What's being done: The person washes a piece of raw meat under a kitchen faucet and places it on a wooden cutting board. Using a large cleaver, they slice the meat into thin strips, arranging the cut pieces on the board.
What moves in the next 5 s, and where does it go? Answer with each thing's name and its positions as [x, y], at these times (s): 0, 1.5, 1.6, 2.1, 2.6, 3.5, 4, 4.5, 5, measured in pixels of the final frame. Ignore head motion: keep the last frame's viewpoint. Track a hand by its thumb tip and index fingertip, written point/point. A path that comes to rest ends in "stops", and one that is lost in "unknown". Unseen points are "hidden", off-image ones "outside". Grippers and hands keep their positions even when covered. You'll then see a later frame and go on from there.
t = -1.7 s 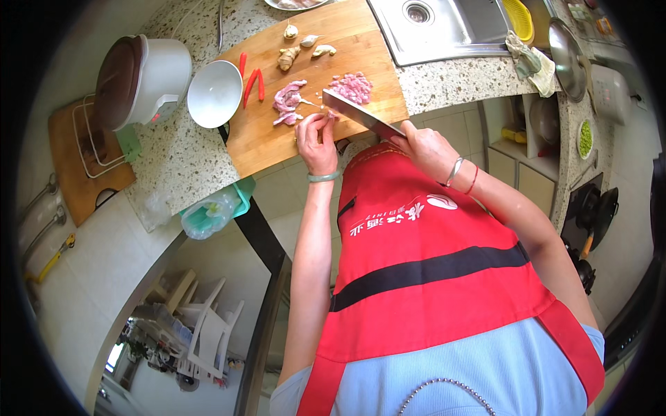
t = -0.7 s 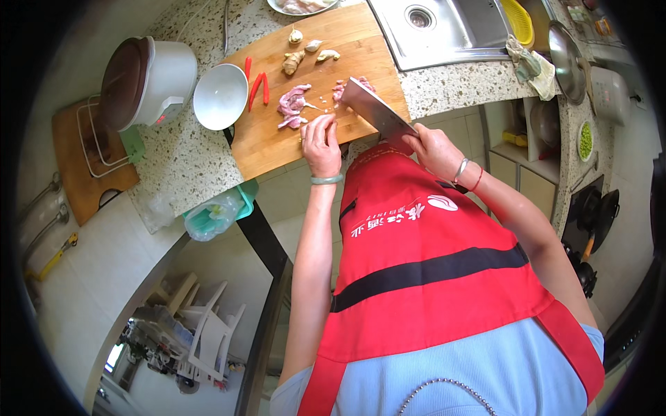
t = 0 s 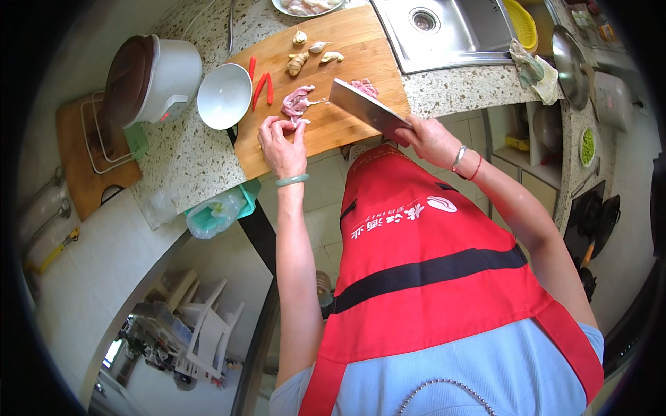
large steel cleaver: [364, 106] [369, 109] [373, 104] [374, 102] [374, 104] [372, 108] [362, 115] [342, 112] [364, 106]
slice of raw pink meat: [298, 123] [340, 122] [343, 123] [344, 121] [345, 115] [353, 117] [348, 121] [347, 119] [346, 113]
left hand: [301, 123]/[289, 124] [348, 136]/[349, 126] [354, 134]/[355, 123] [344, 119]/[338, 117] [342, 117]/[339, 114] [360, 128]/[358, 121] [351, 122]/[348, 122] [351, 122]/[350, 121] [321, 124]/[317, 118]
right hand: [398, 133]/[409, 134] [409, 132]/[419, 127] [411, 130]/[421, 126] [413, 127]/[422, 124] [413, 130]/[422, 128] [411, 128]/[423, 124] [403, 127]/[416, 120] [382, 120]/[394, 114] [408, 123]/[421, 119]

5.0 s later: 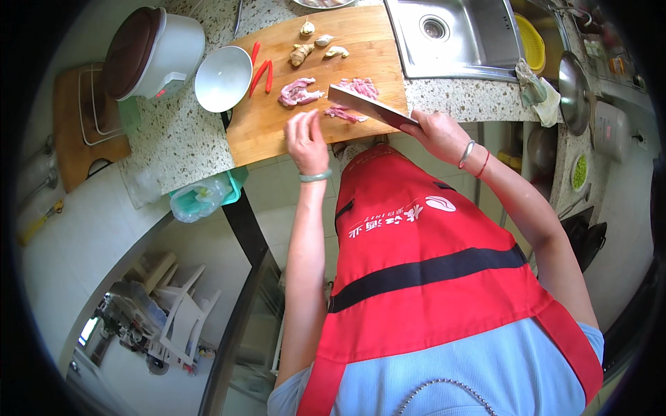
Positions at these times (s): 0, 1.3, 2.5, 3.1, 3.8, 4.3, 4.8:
large steel cleaver: [362, 105] [363, 109] [323, 109] [377, 97] [381, 109] [383, 117] [389, 128]
slice of raw pink meat: [306, 98] [330, 118] [324, 119] [337, 120] [333, 116] [329, 114] [335, 112]
left hand: [317, 118]/[313, 112] [346, 142]/[349, 127] [330, 126]/[328, 125] [331, 124]/[329, 121] [339, 116]/[332, 110] [343, 110]/[331, 105] [355, 115]/[334, 101]
right hand: [405, 127]/[418, 125] [397, 136]/[411, 137] [362, 135]/[375, 133] [411, 129]/[419, 134] [412, 143]/[424, 146] [413, 151]/[426, 153] [417, 161]/[426, 166]

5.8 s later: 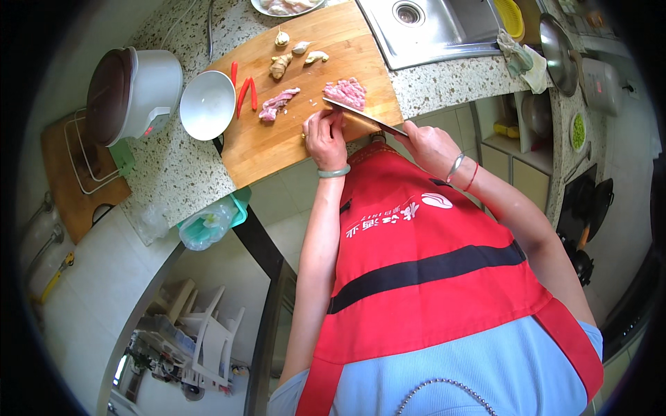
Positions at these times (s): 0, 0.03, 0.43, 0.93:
large steel cleaver: [358, 114] [358, 114] [341, 112] [353, 115]
right hand: [399, 139]/[410, 135] [398, 138]/[410, 135] [388, 128]/[395, 124] [396, 137]/[409, 133]

